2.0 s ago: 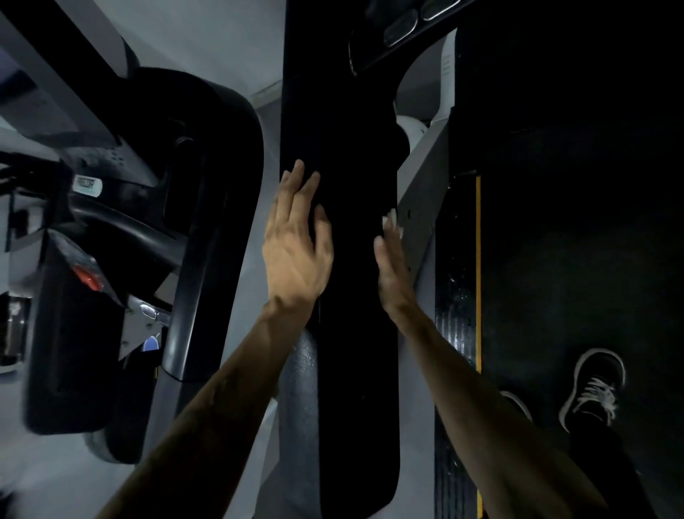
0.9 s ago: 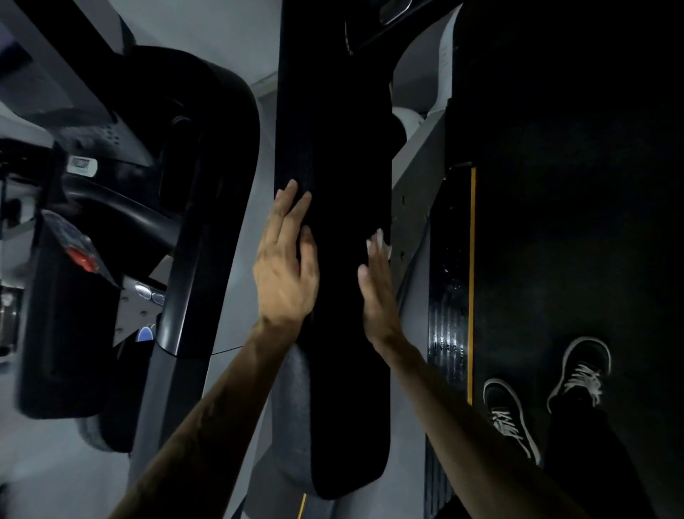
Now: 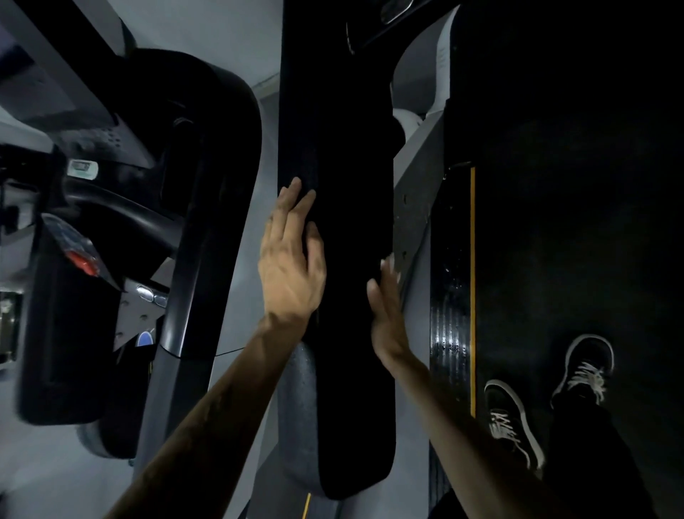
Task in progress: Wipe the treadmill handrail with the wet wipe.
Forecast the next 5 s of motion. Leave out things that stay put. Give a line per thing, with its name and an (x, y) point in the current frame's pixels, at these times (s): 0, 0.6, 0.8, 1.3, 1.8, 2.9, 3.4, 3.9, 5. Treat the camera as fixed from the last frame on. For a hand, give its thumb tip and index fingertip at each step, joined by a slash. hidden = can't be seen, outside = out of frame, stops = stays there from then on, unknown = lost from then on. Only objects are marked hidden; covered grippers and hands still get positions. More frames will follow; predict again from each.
white wet wipe: (392, 269) (383, 267) (372, 237) (358, 252) (366, 274) (350, 279) (357, 284) (357, 271) (358, 296)
left hand: (308, 223)/(310, 193) (307, 223)/(310, 194) (309, 223)/(311, 195) (308, 224)/(310, 196) (308, 226)/(309, 195) (299, 231)/(310, 196) (309, 233)/(310, 199) (308, 286)/(309, 252) (316, 279)/(310, 248)
right hand: (368, 280)/(381, 259) (358, 288)/(372, 258) (354, 262)/(367, 233) (338, 286)/(351, 245) (339, 311)/(358, 266) (330, 327)/(340, 277) (334, 328)/(347, 284) (333, 313)/(346, 272) (341, 333)/(354, 290)

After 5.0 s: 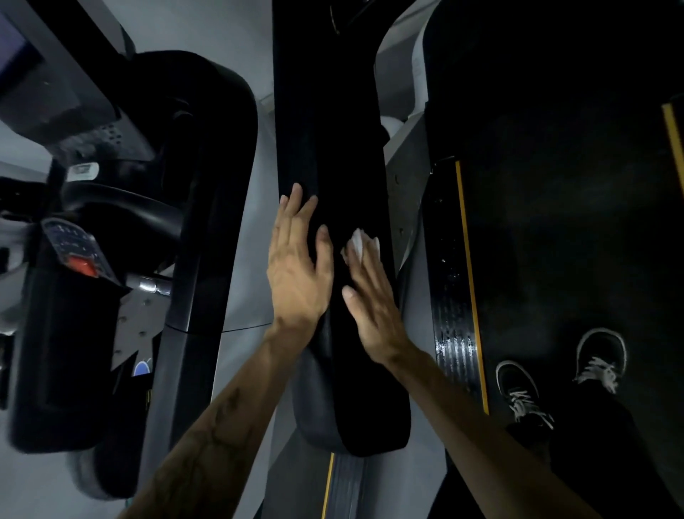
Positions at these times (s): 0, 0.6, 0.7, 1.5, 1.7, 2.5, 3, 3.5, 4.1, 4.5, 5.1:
white wet wipe: (361, 246) (380, 272) (375, 272) (375, 235) (387, 256) (383, 253) (389, 258) (397, 266) (398, 272) (393, 254) (394, 274)
left hand: (319, 226)/(311, 199) (334, 227)/(314, 200) (333, 226)/(314, 198) (331, 225)/(315, 198) (331, 225)/(314, 197) (331, 224)/(314, 196) (330, 225)/(314, 198) (330, 224)/(315, 198) (330, 224)/(315, 197) (323, 220)/(314, 197) (327, 241)/(313, 206)
right hand: (347, 280)/(356, 244) (357, 300)/(376, 262) (349, 306)/(371, 266) (356, 263)/(369, 230) (365, 279)/(382, 249) (363, 276)/(375, 248) (367, 277)/(380, 249) (379, 276)/(387, 257) (379, 284)/(389, 261) (379, 272)/(387, 248) (378, 294)/(388, 267)

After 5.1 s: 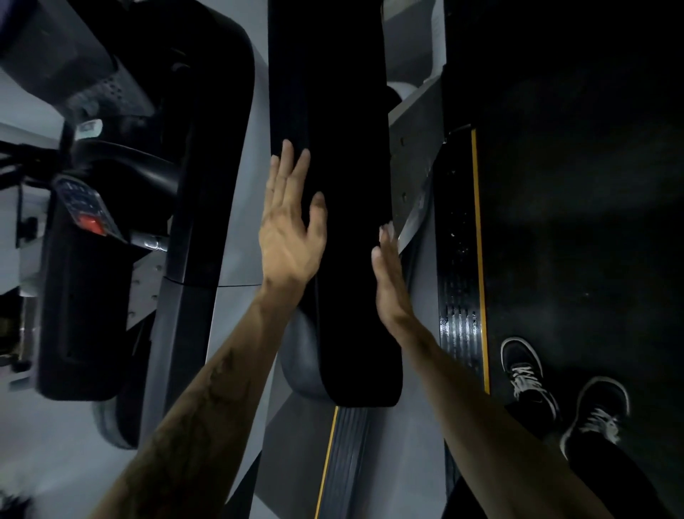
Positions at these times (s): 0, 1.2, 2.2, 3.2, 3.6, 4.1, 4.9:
white wet wipe: (389, 233) (394, 255) (364, 255) (357, 284) (367, 263) (355, 277) (346, 304)
left hand: (316, 190)/(302, 154) (317, 257)/(311, 226) (310, 258)/(311, 225) stops
right hand: (371, 252)/(384, 227) (372, 267)/(386, 243) (348, 283)/(361, 243) (332, 329)/(345, 282) (347, 303)/(361, 260) (341, 319)/(350, 273) (324, 347)/(329, 297)

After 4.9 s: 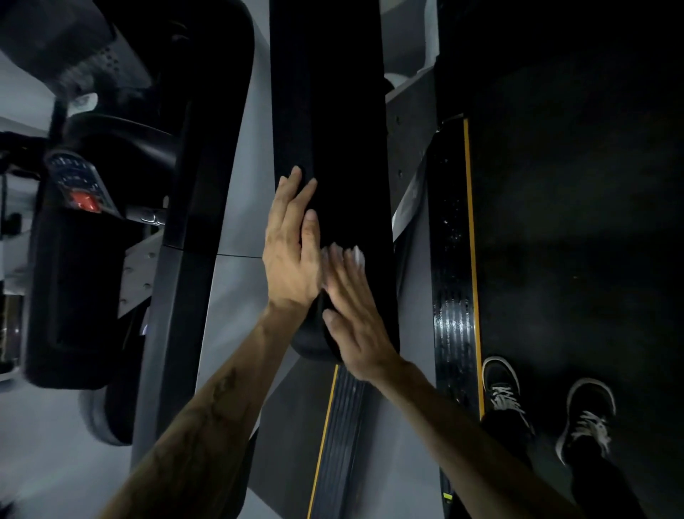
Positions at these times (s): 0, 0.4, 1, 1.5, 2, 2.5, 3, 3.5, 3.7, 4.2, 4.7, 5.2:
white wet wipe: (346, 259) (357, 275) (360, 311) (363, 309) (366, 308) (374, 308) (383, 286) (387, 278) (391, 305) (389, 277) (388, 286) (387, 336)
left hand: (308, 210)/(312, 184) (311, 222)/(309, 191) (309, 271)/(314, 236) (312, 275)/(315, 240) (316, 275)/(315, 239) (321, 279)/(316, 241) (320, 282)/(314, 240) stops
right hand: (326, 299)/(329, 255) (342, 310)/(351, 270) (345, 343)/(354, 302) (348, 338)/(358, 299) (352, 336)/(365, 296) (361, 328)/(374, 292) (363, 303)/(383, 273) (373, 288)/(385, 262) (373, 313)/(385, 287) (374, 286)/(388, 264) (374, 298)/(386, 272) (371, 352)/(385, 317)

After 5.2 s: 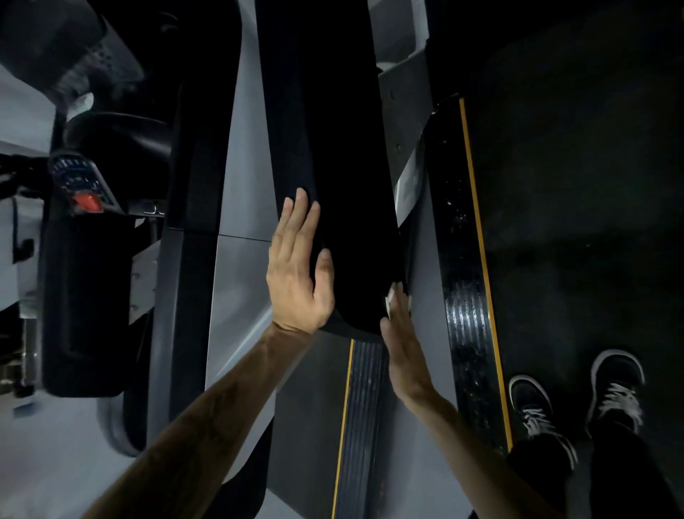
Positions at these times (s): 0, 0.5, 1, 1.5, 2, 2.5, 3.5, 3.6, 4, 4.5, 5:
white wet wipe: (397, 301) (402, 321) (399, 317) (401, 308) (385, 289) (365, 275) (351, 288) (350, 287) (368, 280) (452, 228) outside
left hand: (323, 243)/(313, 204) (321, 247)/(314, 208) (320, 249)/(316, 210) (322, 252)/(317, 210) (321, 249)/(316, 209) (320, 248)/(316, 209) (316, 245)/(318, 210) (318, 244)/(318, 209) (327, 257)/(323, 224) (384, 256)/(366, 191) outside
right hand: (381, 316)/(393, 284) (390, 344)/(401, 309) (384, 335)/(399, 305) (386, 323)/(401, 291) (374, 309)/(387, 277) (355, 300)/(362, 265) (340, 308)/(346, 275) (344, 306)/(347, 274) (380, 296)/(367, 265) (456, 256)/(448, 208) outside

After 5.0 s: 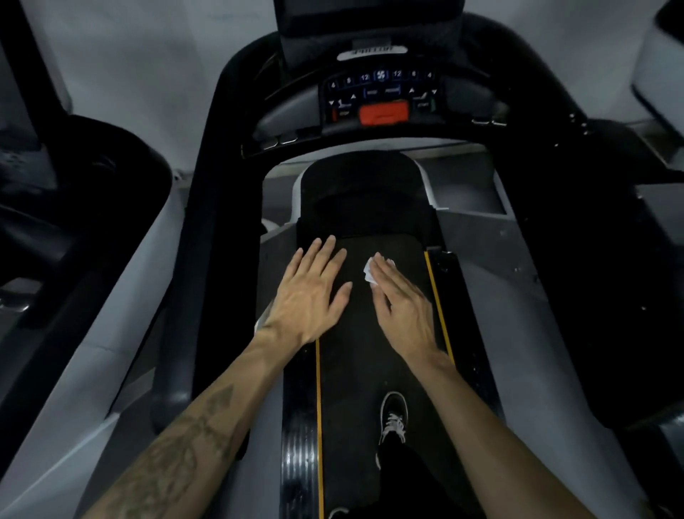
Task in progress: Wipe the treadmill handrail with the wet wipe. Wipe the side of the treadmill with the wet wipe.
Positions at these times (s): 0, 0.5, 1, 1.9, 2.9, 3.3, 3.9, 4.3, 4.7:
white wet wipe: (375, 270) (436, 194) (462, 142) (562, 107) (565, 117) (568, 117) (566, 124) stops
left hand: (348, 281)/(339, 248) (423, 199)/(411, 179) (446, 136)/(446, 126) (539, 99)/(545, 101) (546, 98)/(563, 97) (539, 107)/(562, 96) stops
right hand: (377, 284)/(374, 261) (437, 205)/(435, 188) (458, 150)/(463, 140) (550, 115)/(566, 104) (532, 134)/(568, 102) (537, 128)/(569, 105) (526, 130)/(565, 118) (524, 127)/(562, 118) (528, 125)/(563, 118)

